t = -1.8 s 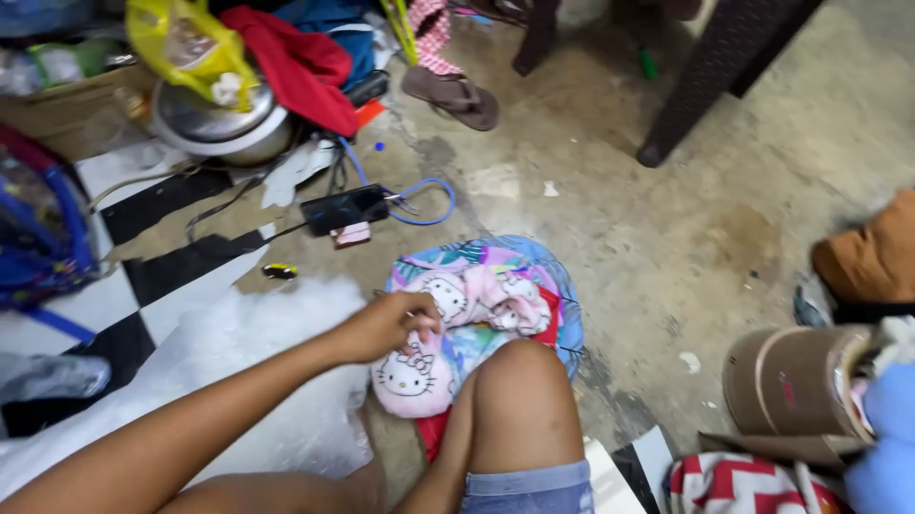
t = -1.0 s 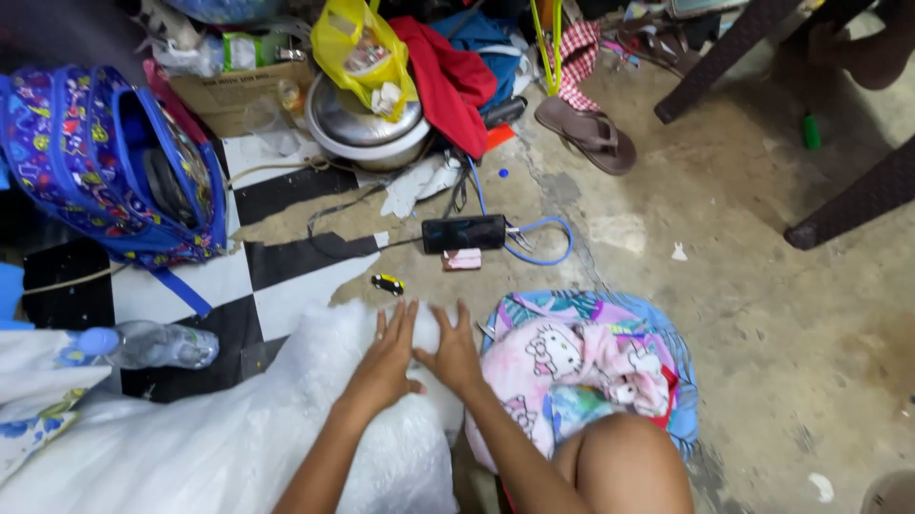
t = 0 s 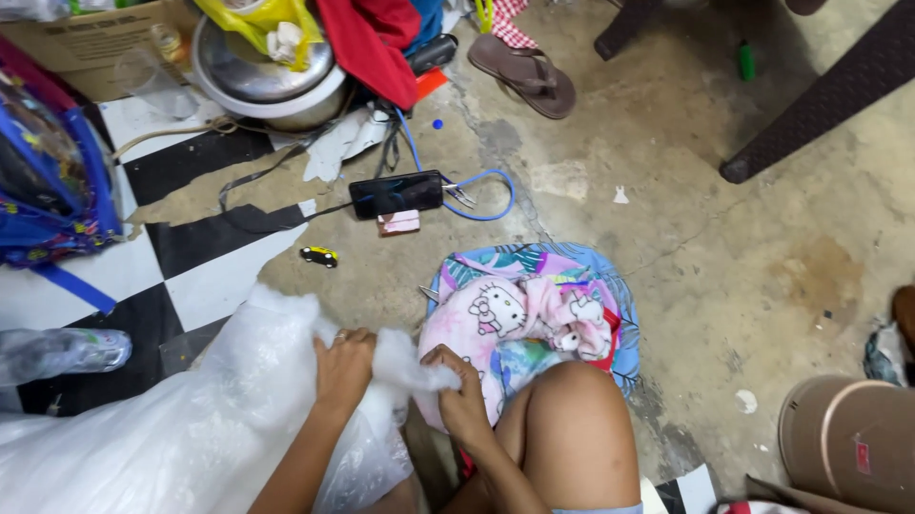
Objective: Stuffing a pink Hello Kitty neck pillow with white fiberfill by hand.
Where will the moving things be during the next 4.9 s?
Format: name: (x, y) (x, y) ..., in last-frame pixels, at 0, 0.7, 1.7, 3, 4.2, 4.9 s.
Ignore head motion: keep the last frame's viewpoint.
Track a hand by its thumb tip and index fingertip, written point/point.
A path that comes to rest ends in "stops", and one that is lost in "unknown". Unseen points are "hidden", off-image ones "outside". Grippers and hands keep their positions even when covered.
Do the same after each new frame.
pink Hello Kitty neck pillow: (503, 326) (518, 324) (492, 326) (482, 318) (504, 297) (669, 203)
tuft of white fiberfill: (415, 368) (608, 360) (578, 327) (566, 303) hidden hidden
left hand: (362, 354)/(371, 347) (486, 344)/(495, 321) (550, 333)/(568, 318) (547, 314)/(552, 278) (583, 308)/(595, 276) (577, 314)/(574, 233)
right hand: (445, 391)/(426, 375) (626, 381)/(618, 359) (566, 313)/(559, 298) (566, 323)/(591, 315) (557, 292)/(569, 288) (718, 209)/(712, 187)

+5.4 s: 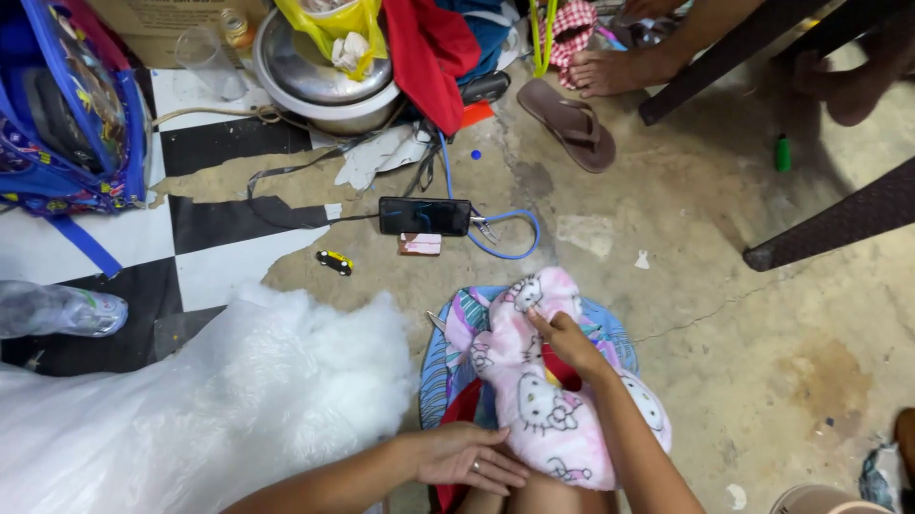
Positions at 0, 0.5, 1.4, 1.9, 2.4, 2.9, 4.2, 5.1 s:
pink Hello Kitty neck pillow: (550, 393) (553, 373) (509, 304) (502, 313) (509, 321) (513, 319) (471, 392) (503, 389)
left hand: (505, 421)/(525, 435) (516, 282)/(518, 281) (473, 257)/(470, 262) (478, 255)/(473, 276) (473, 275)/(472, 264) (481, 320)/(469, 312) (486, 385)/(482, 348) (374, 413)/(351, 326)
right hand: (535, 308)/(543, 336) (546, 327)/(540, 309) (478, 320)/(492, 300) (469, 363)/(478, 313) (471, 362)/(487, 340) (479, 328)/(487, 317) (469, 329)/(476, 370) (361, 372)/(372, 334)

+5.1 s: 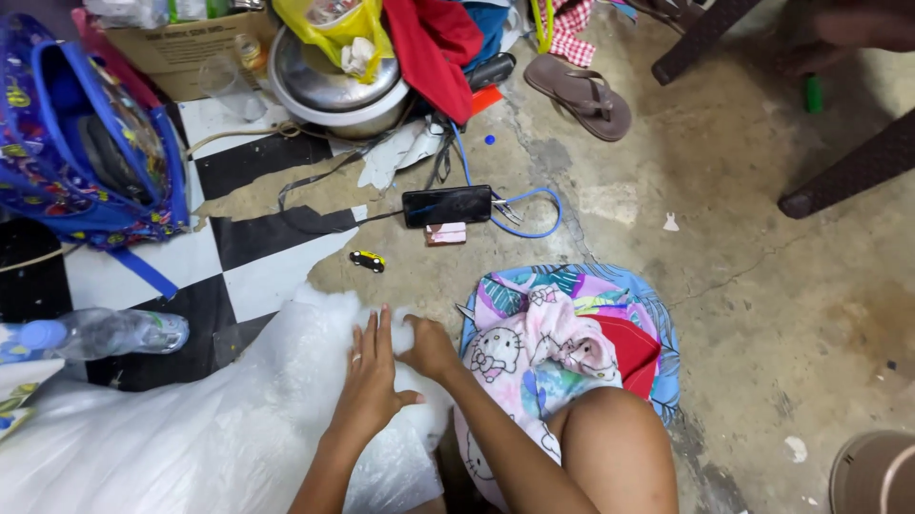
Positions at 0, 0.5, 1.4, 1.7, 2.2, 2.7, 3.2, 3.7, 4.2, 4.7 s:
pink Hello Kitty neck pillow: (529, 364) (529, 364) (537, 380) (549, 384) (562, 374) (539, 386) (541, 382) (555, 370) (540, 379) (536, 383)
tuft of white fiberfill: (402, 333) (463, 319) (568, 370) (572, 356) (575, 369) (558, 371) (571, 341) hidden hidden hidden
left hand: (420, 395)/(389, 314) (392, 375)/(393, 359) (575, 315)/(583, 316) (548, 326)/(582, 302) (572, 372)/(600, 331) (554, 345)/(589, 300) (550, 333)/(576, 279) (585, 367)/(614, 307) (588, 347)/(614, 321) (610, 351)/(616, 350)
right hand: (404, 358)/(410, 321) (464, 327)/(479, 312) (595, 379)/(599, 360) (591, 343)/(601, 327) (617, 351)/(630, 336) (565, 355)/(570, 351) (577, 353)/(591, 347) (577, 362)/(592, 354) (578, 349)/(606, 353) (570, 352)/(579, 354)

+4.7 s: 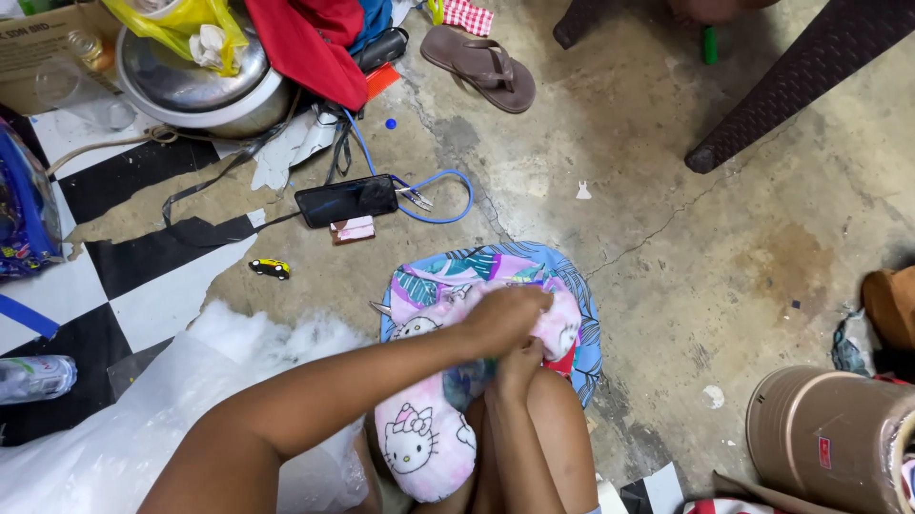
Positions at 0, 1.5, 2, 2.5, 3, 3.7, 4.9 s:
pink Hello Kitty neck pillow: (450, 364) (444, 334) (451, 336) (462, 317) (447, 315) (452, 323) (450, 340)
left hand: (530, 319)/(536, 316) (520, 302)/(520, 288) (521, 318)/(529, 274) (490, 263)/(492, 267) (537, 323)/(522, 332) (441, 335)/(445, 307) (457, 344)/(469, 302)
right hand: (499, 324)/(510, 324) (449, 331)/(466, 322) (465, 319)/(498, 301) (484, 339)/(456, 321) (487, 342)/(462, 328) (446, 322)/(464, 311) (416, 350)/(451, 321)

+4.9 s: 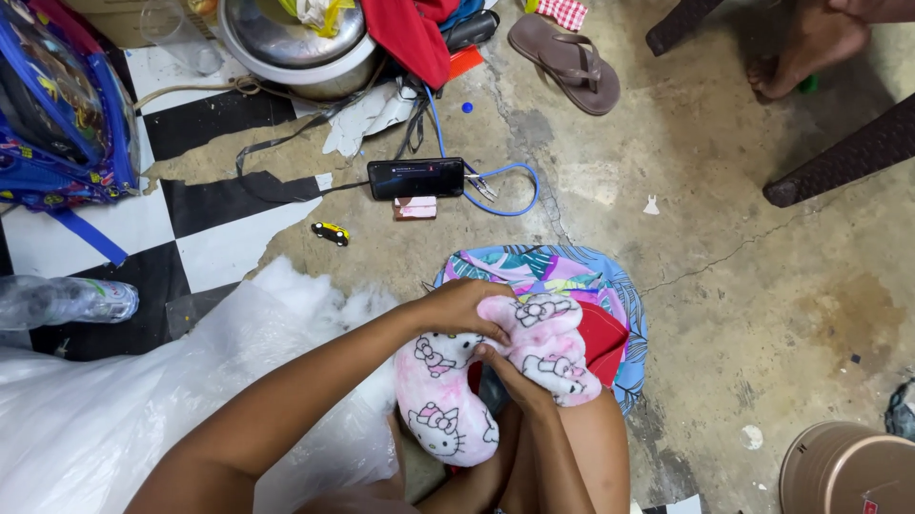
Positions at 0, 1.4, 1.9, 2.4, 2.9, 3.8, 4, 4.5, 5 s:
pink Hello Kitty neck pillow: (493, 340) (493, 320) (481, 338) (501, 315) (500, 321) (474, 317) (476, 311) (489, 303) (497, 296)
left hand: (503, 346)/(518, 306) (521, 285)/(510, 274) (541, 302)/(531, 299) (491, 305)/(484, 290) (486, 319)/(492, 289) (547, 342)/(546, 334) (551, 324)/(554, 311) (506, 315)/(513, 275) (501, 301)/(511, 265)
right hand: (458, 344)/(492, 321) (494, 324)/(532, 308) (465, 331)/(471, 323) (484, 335)/(506, 321) (525, 316)/(557, 307) (494, 344)/(521, 320) (499, 319)/(532, 313) (522, 280)/(525, 296) (521, 282)/(541, 304)

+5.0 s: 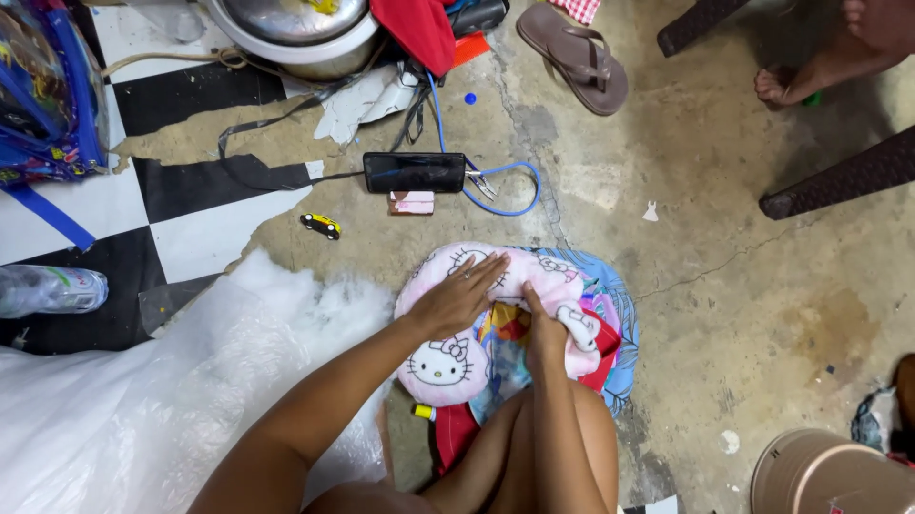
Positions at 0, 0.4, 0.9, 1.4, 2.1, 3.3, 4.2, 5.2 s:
tuft of white fiberfill: hidden hidden hidden hidden hidden (612, 358) (549, 318) (570, 310)
left hand: (499, 300)/(510, 262) (481, 286)/(507, 260) (503, 314)/(511, 280) (502, 323)/(508, 281) (425, 269)/(433, 231) (369, 377)/(348, 307) (530, 297)/(573, 283) (541, 306)/(587, 285)
right hand: (519, 280)/(536, 301) (511, 282)/(523, 305) (511, 278)/(522, 298) (514, 251)/(529, 280) (441, 351)/(456, 319) (629, 360)/(623, 339) (569, 318)/(576, 306) (572, 311)/(584, 308)

